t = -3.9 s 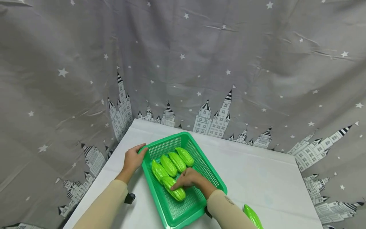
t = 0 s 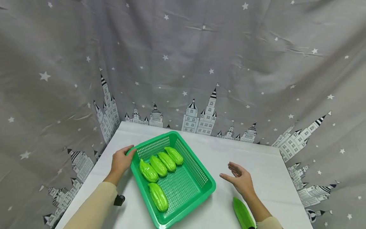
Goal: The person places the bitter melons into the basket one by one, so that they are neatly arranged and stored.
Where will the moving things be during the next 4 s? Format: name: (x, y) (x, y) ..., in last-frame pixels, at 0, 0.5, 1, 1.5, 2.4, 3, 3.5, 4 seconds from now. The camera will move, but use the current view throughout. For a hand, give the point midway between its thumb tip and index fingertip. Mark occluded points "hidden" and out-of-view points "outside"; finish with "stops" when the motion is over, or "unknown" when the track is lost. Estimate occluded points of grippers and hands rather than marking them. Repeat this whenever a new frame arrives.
green bitter melon: (244, 214) (244, 214) (243, 216) (242, 216) (244, 206) (255, 182) (254, 173) (240, 164)
right hand: (218, 168) (234, 187) (234, 206) (231, 211) (234, 201) (246, 176) (245, 168) (231, 159)

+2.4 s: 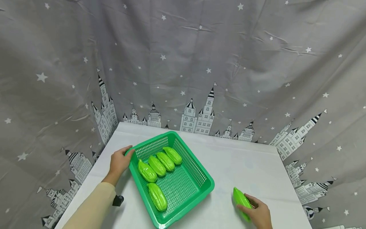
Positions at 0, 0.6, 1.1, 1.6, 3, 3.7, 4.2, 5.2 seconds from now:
green bitter melon: (242, 204) (253, 179) (252, 171) (238, 163) (176, 154) (167, 176) (169, 187) (168, 194)
right hand: (233, 199) (244, 175) (243, 166) (230, 157) (168, 151) (159, 173) (161, 183) unknown

